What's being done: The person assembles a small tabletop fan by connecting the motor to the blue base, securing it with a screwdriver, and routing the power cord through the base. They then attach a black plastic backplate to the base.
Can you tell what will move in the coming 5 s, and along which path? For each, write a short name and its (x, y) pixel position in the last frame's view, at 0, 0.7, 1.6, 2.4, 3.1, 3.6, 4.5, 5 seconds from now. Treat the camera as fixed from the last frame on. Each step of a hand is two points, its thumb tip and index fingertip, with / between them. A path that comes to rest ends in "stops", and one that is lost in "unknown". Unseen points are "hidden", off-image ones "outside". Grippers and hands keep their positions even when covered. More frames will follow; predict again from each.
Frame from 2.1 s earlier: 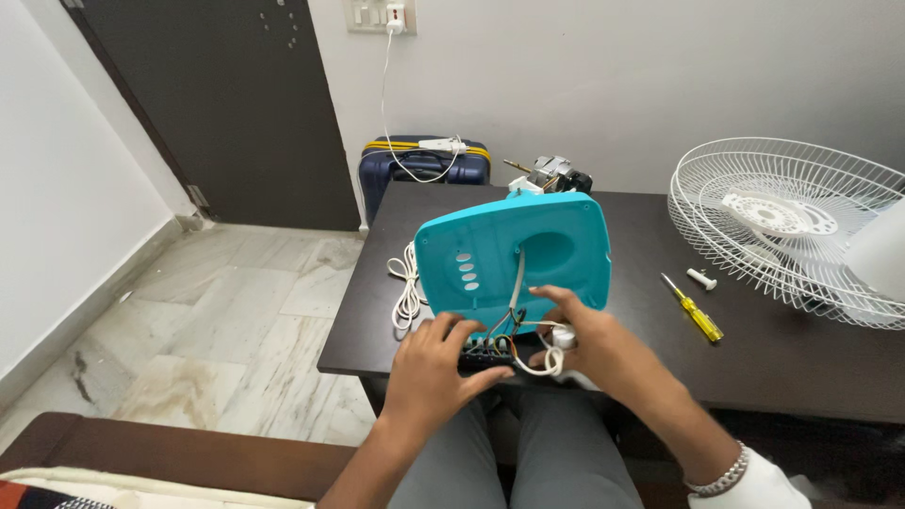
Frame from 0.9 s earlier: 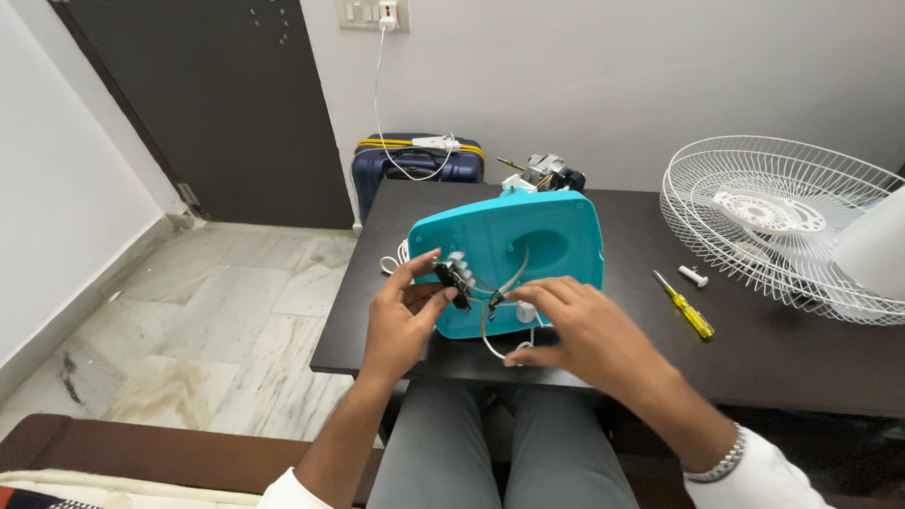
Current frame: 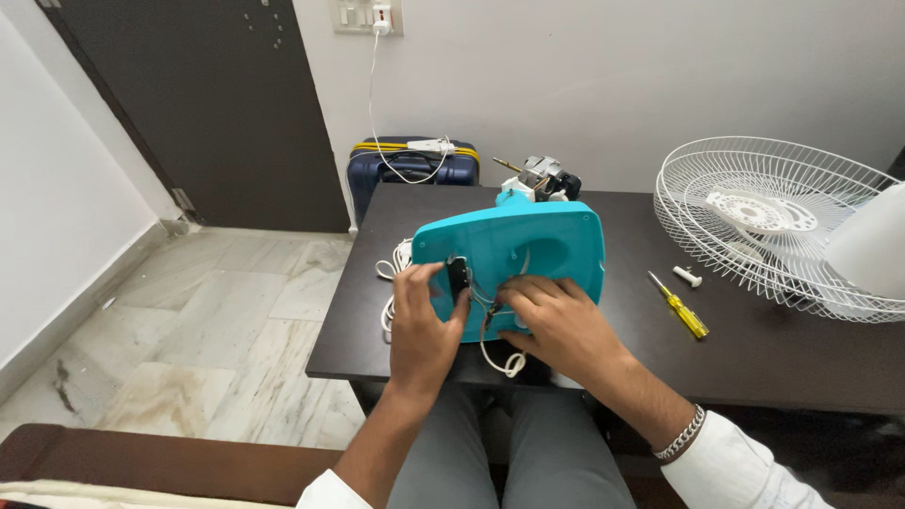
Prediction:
white cylindrical capacitor: (522, 320) (552, 305) stops
left hand: (469, 295)/(438, 261) (473, 290)/(447, 253) (481, 299)/(437, 251) (473, 295)/(447, 270) (460, 290)/(450, 272) (458, 296)/(450, 272) (463, 298)/(453, 275) (466, 302)/(454, 281)
right hand: (505, 339)/(502, 298) (558, 316)/(550, 294) (560, 328)/(544, 292) (477, 306)/(484, 283) (480, 308)/(488, 280) (474, 304)/(473, 286) (481, 296)/(476, 284) (483, 297)/(479, 285)

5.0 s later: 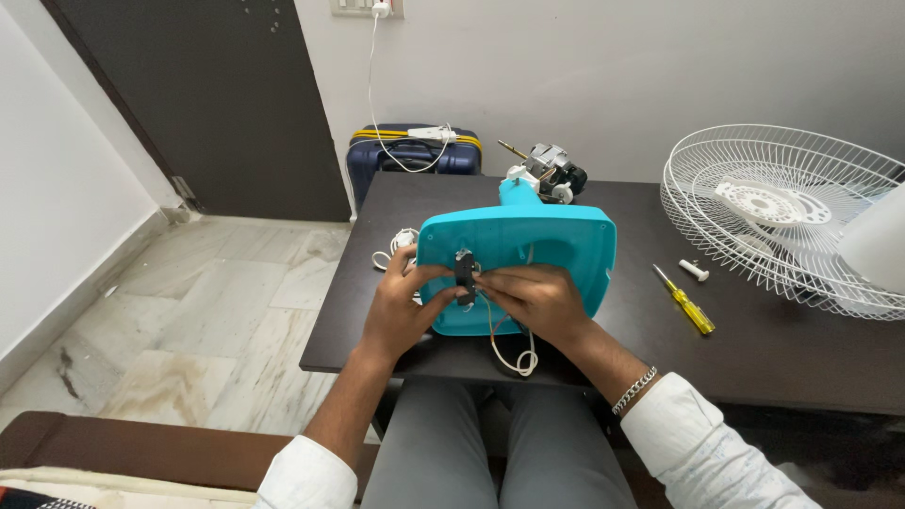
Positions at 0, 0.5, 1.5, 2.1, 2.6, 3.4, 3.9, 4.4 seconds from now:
yellow screwdriver: (684, 301) (684, 301) (684, 301) (684, 301) (684, 301) (646, 288) stops
right hand: (482, 290)/(479, 277) (483, 288)/(478, 276) (528, 291)/(537, 283) (701, 288)/(711, 283) (734, 321)/(744, 313) (646, 310)/(659, 293) (790, 410)/(776, 427) (732, 390)/(744, 392)

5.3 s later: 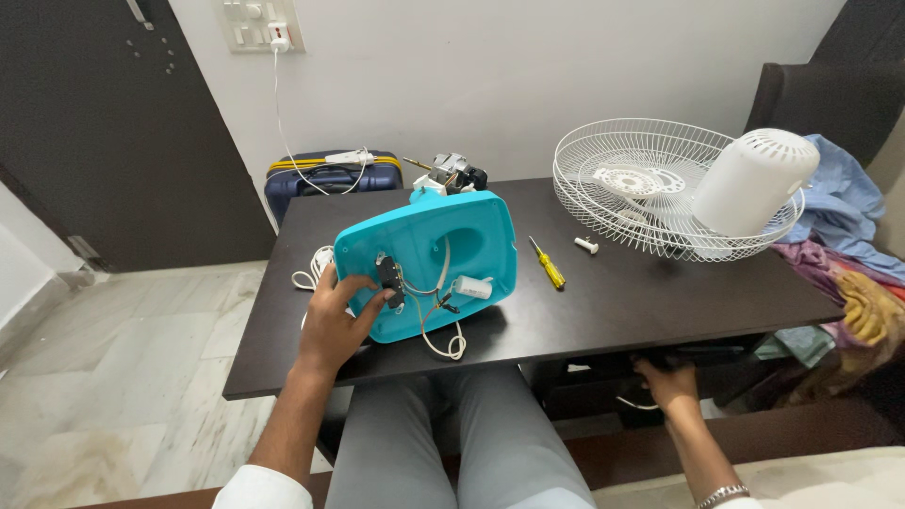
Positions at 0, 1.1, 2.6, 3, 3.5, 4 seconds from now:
black plastic backplate: hidden (699, 448) (648, 309) (639, 302) (629, 296) (625, 297)
right hand: (638, 363)/(647, 363) (781, 497)/(775, 486) (708, 351)/(723, 339) (691, 348)/(729, 334) (670, 342)/(716, 329) (661, 343)/(717, 325)

